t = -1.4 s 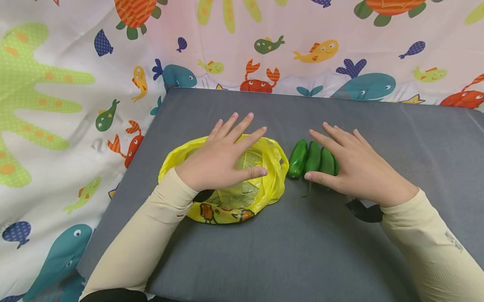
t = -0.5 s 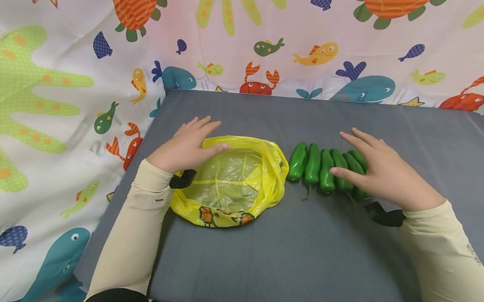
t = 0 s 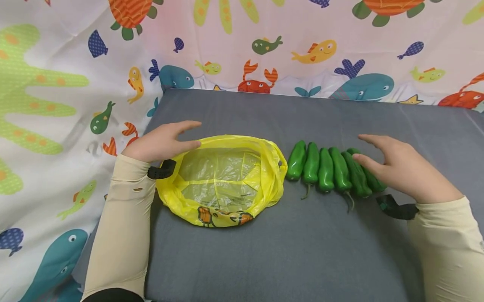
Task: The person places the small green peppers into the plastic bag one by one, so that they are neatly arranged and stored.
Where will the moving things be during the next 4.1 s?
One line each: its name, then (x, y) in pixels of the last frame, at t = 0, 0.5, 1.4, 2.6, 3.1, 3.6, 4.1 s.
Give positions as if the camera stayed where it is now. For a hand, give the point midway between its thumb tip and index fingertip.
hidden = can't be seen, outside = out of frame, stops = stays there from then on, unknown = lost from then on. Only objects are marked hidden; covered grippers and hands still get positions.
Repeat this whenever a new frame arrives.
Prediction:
small green pepper: (368, 172) (368, 172) (367, 170) (357, 160) (330, 158) (294, 158) (259, 166)
right hand: (355, 148) (361, 155) (363, 160) (353, 150) (327, 148) (292, 149) (260, 157)

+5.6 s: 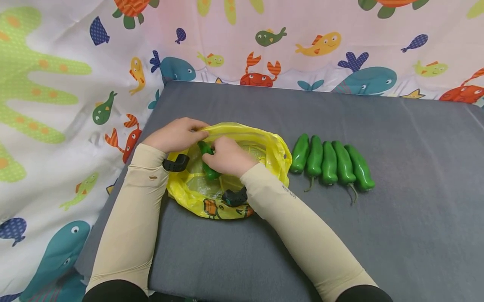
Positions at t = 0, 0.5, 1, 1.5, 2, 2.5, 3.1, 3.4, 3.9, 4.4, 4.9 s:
small green pepper: (208, 160) (195, 168) (190, 169) (189, 169) (198, 172) stops
right hand: (211, 159) (197, 161) (193, 163) (192, 165) (202, 176) (212, 178) (219, 183) (230, 179) (261, 166) (283, 159) (315, 153)

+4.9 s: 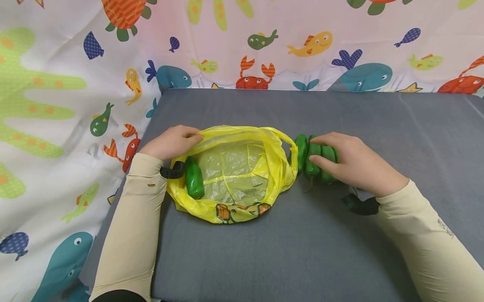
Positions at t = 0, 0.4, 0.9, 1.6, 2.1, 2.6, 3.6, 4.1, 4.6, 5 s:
small green pepper: (358, 165) (358, 165) (358, 165) (359, 165) (361, 165) (362, 163) (343, 165) (328, 169) (309, 169) (287, 164)
right hand: (310, 153) (330, 151) (346, 148) (353, 154) (354, 153) (355, 150) (337, 155) (326, 160) (307, 165) (285, 158)

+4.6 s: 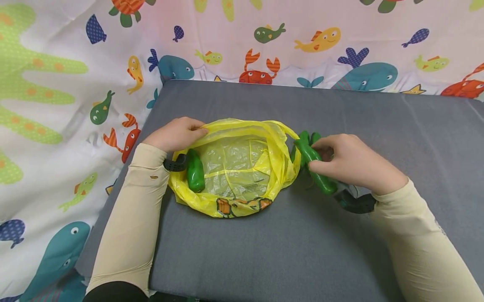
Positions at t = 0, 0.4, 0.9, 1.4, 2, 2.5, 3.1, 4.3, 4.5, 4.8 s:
small green pepper: (315, 166) (293, 160) (258, 156) (236, 161) (214, 167) (210, 170) stops
right hand: (312, 162) (290, 155) (257, 154) (237, 156) (215, 160) (211, 163) (210, 166) (224, 164) (229, 163) (236, 165)

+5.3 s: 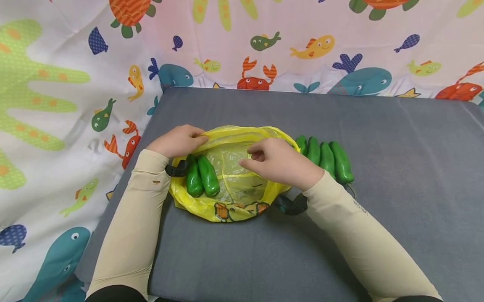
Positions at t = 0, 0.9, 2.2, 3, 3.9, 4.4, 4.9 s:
right hand: (253, 164) (284, 151) (342, 139) (337, 154) (340, 156) (343, 153) (343, 152)

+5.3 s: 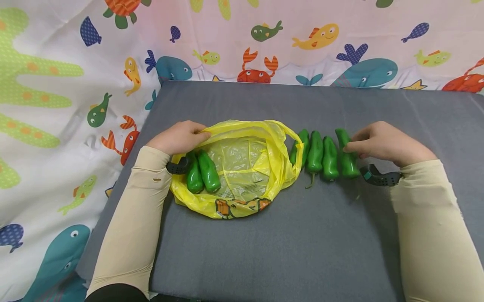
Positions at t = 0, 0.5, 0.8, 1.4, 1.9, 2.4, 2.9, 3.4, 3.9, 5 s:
small green pepper: (347, 154) (342, 152) (331, 153) (307, 147) (288, 150) (269, 152) (250, 156) (235, 159) (223, 162) (220, 166)
right hand: (345, 147) (339, 144) (328, 144) (302, 140) (286, 145) (273, 148) (251, 152) (239, 153) (226, 155) (222, 159)

